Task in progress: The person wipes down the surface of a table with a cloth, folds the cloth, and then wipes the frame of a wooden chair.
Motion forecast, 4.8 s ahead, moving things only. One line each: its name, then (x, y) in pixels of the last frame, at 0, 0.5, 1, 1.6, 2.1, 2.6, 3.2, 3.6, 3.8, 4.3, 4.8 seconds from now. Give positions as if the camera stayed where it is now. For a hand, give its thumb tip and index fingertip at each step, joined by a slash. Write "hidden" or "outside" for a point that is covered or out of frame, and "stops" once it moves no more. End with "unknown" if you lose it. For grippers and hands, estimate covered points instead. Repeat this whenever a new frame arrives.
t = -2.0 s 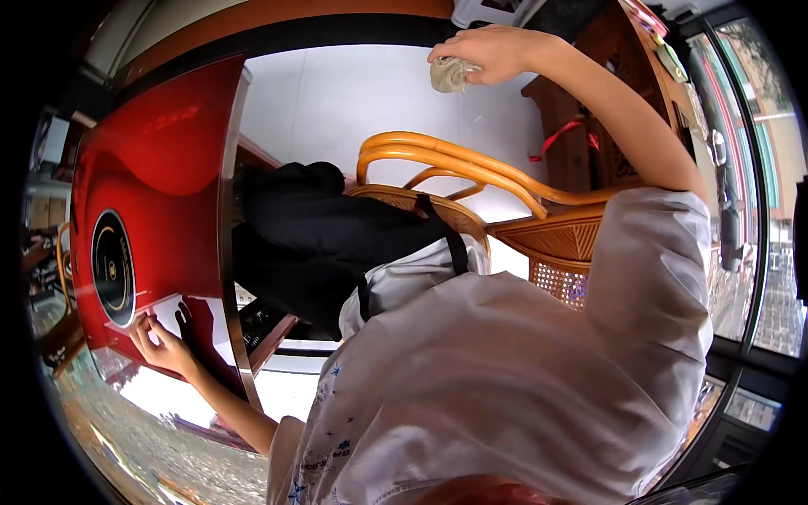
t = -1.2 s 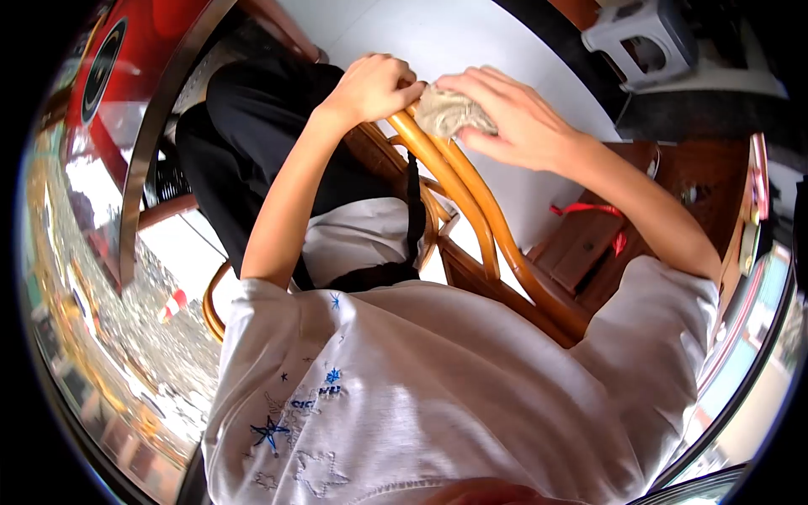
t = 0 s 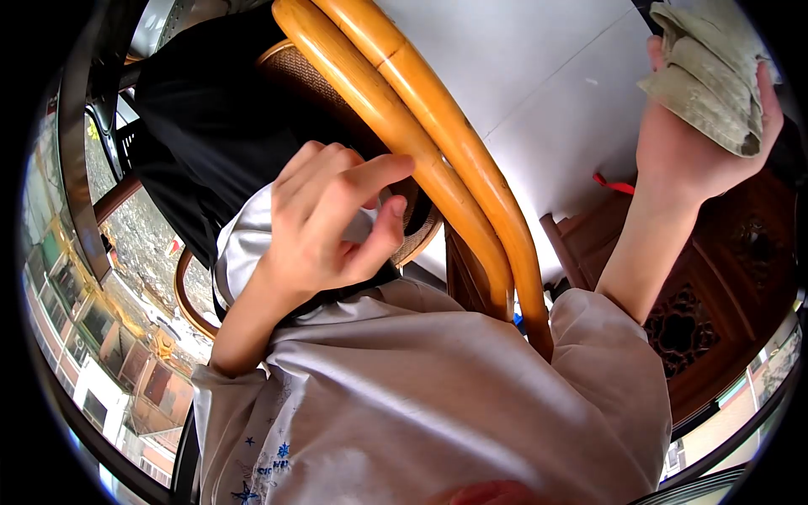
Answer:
beige cleaning cloth: (707, 76) (681, 37) (676, 32) (651, 25) (621, 16) outside outside outside outside outside outside
left hand: (389, 195)/(406, 164) (414, 242)/(450, 200) (424, 269)/(413, 252) (420, 265)/(435, 255) (429, 195)/(446, 174) (434, 184)/(433, 169) (302, 190)/(339, 203) (214, 258)/(237, 276) (200, 270)/(226, 292) (157, 282)/(166, 283) (147, 193)/(158, 212)

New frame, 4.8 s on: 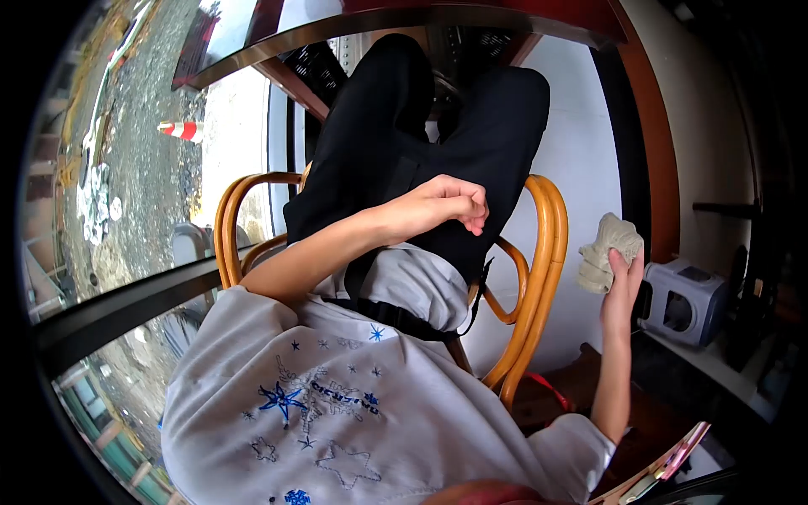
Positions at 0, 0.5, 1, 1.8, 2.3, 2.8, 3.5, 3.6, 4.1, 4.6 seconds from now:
beige cleaning cloth: (609, 250) (588, 428) (531, 328) (533, 330) (542, 290) (557, 248) (541, 343) (529, 359) (543, 328) (541, 327)
left hand: (477, 213)/(465, 223) (588, 221)/(579, 225) (589, 217)/(572, 216) (565, 178)/(554, 184) (565, 164)/(558, 175) (564, 149)/(552, 170) (536, 155)/(543, 165) (531, 153)/(539, 164) (528, 156)/(537, 163) (403, 82)/(395, 95)
right hand: (613, 253)/(621, 229) (580, 437)/(607, 413) (529, 338)/(548, 313) (531, 339)/(548, 317) (533, 301)/(553, 277) (542, 249)/(570, 237) (527, 339)/(550, 341) (516, 353)/(538, 356) (530, 325)/(552, 333) (532, 322)/(556, 327)

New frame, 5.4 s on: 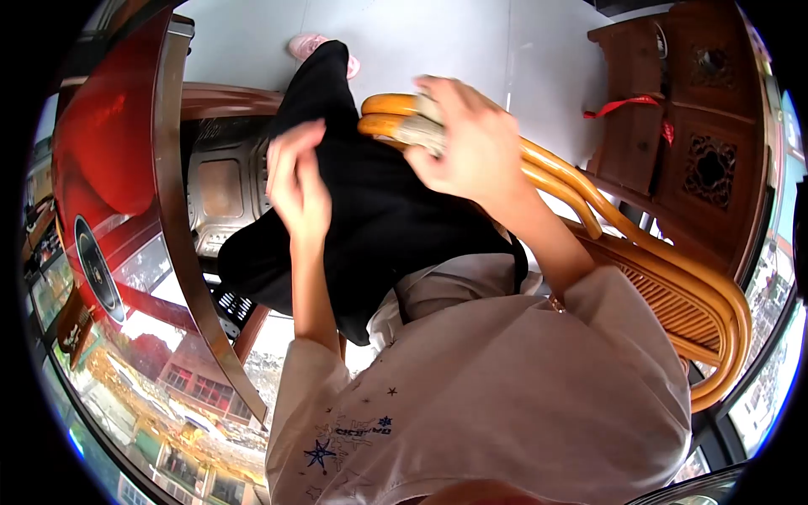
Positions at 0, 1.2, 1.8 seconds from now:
beige cleaning cloth: (422, 128) (554, 180) (384, 119)
left hand: (306, 149)/(319, 136) (362, 79)/(384, 98) (305, 83)/(327, 77)
right hand: (425, 139)/(432, 90) (527, 176)/(548, 135) (378, 122)/(373, 85)

